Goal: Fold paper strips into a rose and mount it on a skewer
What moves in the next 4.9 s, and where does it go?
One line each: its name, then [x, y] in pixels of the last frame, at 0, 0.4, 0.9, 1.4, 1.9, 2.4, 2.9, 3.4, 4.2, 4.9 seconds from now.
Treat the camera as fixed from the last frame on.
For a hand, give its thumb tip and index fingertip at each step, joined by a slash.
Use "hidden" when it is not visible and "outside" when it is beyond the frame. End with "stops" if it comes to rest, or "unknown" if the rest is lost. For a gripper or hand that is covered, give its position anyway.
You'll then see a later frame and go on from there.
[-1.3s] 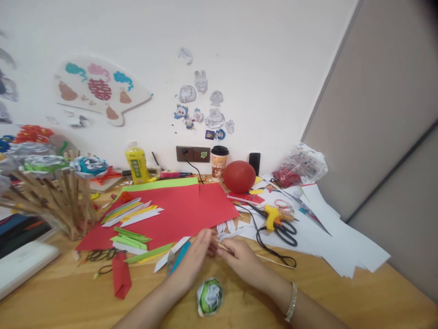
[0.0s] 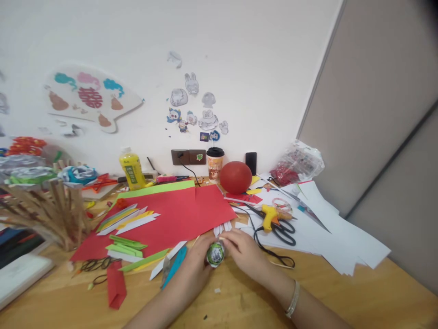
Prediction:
green and white paper rose: [216, 254] [216, 257] [217, 260] [215, 264] [212, 266] [213, 265] [212, 269] [212, 265] [212, 264] [214, 262]
left hand: [210, 261]/[221, 241] [209, 262]/[222, 237] [214, 248]/[216, 246] [214, 251]/[216, 254] [207, 254]/[219, 255] [204, 257]/[216, 254] [204, 253]/[210, 260] [205, 251]/[208, 255] [205, 250]/[206, 258] [209, 249]/[207, 257]
right hand: [224, 240]/[217, 242] [219, 246]/[215, 247] [216, 245]/[211, 250] [217, 248]/[211, 238] [218, 249]/[217, 258] [218, 247]/[216, 255] [216, 250]/[216, 256] [223, 241]/[222, 244] [220, 242]/[221, 250] [217, 240]/[220, 250]

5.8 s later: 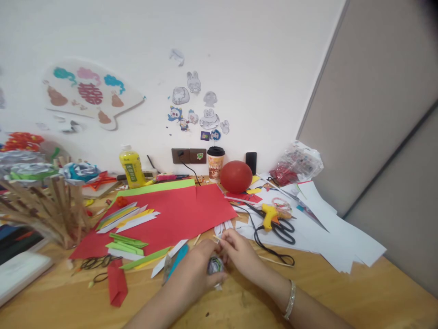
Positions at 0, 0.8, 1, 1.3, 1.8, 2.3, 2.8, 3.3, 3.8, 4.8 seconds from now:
green and white paper rose: [216, 267] [211, 251] [214, 254] [217, 257] [219, 261] [217, 267] [216, 267] [217, 266] [219, 268] [216, 261]
left hand: [219, 270]/[223, 254] [218, 256]/[216, 236] [220, 259]/[221, 242] [223, 259]/[221, 241] [220, 251]/[219, 250] [214, 248]/[214, 253] [214, 248]/[216, 251] [213, 250]/[216, 259] [211, 252]/[216, 257] [210, 252]/[216, 249]
right hand: [223, 241]/[221, 244] [221, 244]/[217, 247] [221, 243]/[217, 246] [220, 242]/[218, 245] [219, 246]/[219, 252] [223, 248]/[214, 245] [221, 248]/[215, 248] [220, 246]/[220, 255] [219, 245]/[221, 256] [220, 244]/[216, 248]

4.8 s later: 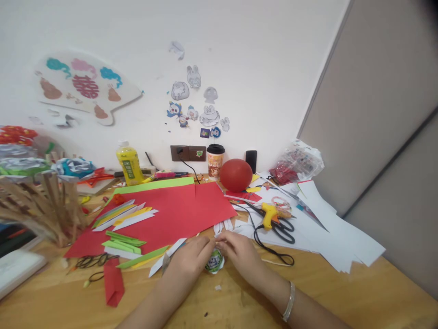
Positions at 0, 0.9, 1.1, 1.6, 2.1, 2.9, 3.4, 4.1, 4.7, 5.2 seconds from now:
green and white paper rose: [215, 260] [217, 264] [218, 267] [217, 268] [218, 264] [218, 248] [213, 258] [218, 255] [219, 251] [219, 250]
long wooden skewer: [267, 260] [267, 260] [267, 260] [267, 260] [267, 260] [230, 267] stops
right hand: [219, 243]/[215, 247] [220, 239]/[220, 246] [221, 239]/[220, 238] [219, 246]/[217, 240] [222, 238]/[221, 235] [221, 233]/[217, 237] [215, 242]/[212, 241] [220, 238]/[213, 248] [220, 236]/[212, 242] [219, 235]/[213, 244]

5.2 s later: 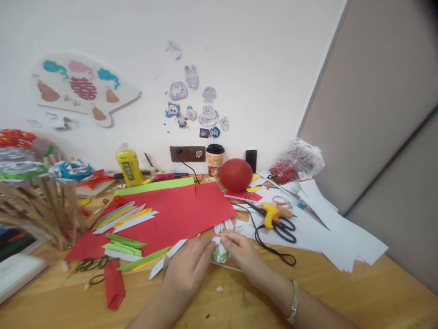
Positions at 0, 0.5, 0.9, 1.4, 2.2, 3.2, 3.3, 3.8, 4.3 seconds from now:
green and white paper rose: [220, 251] [219, 251] [219, 253] [222, 252] [217, 242] [215, 265] [217, 268] [216, 267] [215, 260]
left hand: [209, 254]/[219, 243] [209, 250]/[214, 241] [206, 251]/[215, 240] [215, 246]/[221, 240] [218, 250]/[215, 237] [216, 248]/[217, 250] [216, 253]/[215, 253] [215, 250]/[217, 255] [206, 251]/[216, 252]
right hand: [220, 236]/[214, 244] [220, 235]/[214, 243] [219, 237]/[213, 247] [221, 234]/[215, 245] [227, 227]/[223, 224] [218, 247]/[213, 243] [218, 249]/[213, 243] [218, 246]/[212, 247] [219, 243]/[215, 247]

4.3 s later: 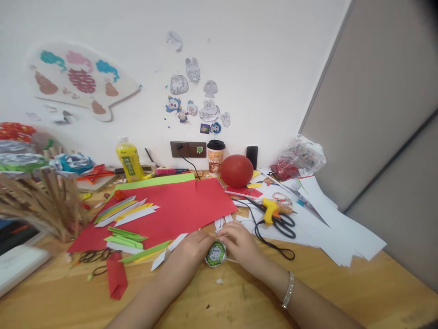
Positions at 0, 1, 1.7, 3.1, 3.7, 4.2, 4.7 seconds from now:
short thin wooden stick: hidden [219, 238] [221, 237] [217, 240] [218, 240] [228, 231] hidden
left hand: [206, 245]/[216, 246] [210, 244]/[213, 248] [208, 244]/[216, 242] [206, 241]/[210, 248] [205, 240]/[208, 250] [199, 243]/[205, 246] [206, 240]/[213, 236]
right hand: [219, 238]/[216, 241] [220, 231]/[223, 244] [224, 228]/[232, 241] [219, 239]/[223, 249] [220, 239]/[223, 246] [229, 229]/[228, 233] [221, 233]/[209, 241]

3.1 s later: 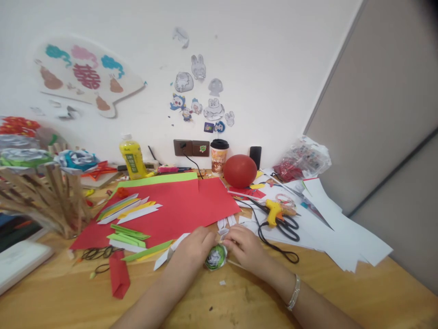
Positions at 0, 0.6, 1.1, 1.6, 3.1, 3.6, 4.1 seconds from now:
green and white paper rose: [216, 256] [217, 255] [216, 252] [219, 246] [220, 248] [219, 252] [221, 257]
short thin wooden stick: [220, 240] [221, 241] [231, 232] hidden hidden hidden hidden
left hand: [209, 242]/[213, 248] [208, 241]/[211, 250] [202, 243]/[208, 246] [209, 241]/[217, 237] [214, 243]/[220, 238] [217, 240]/[220, 245] [220, 244]/[218, 253]
right hand: [222, 239]/[226, 250] [223, 240]/[226, 247] [232, 230]/[231, 234] [225, 234]/[212, 242] [226, 235]/[212, 239] [223, 239]/[211, 247] [223, 242]/[214, 256]

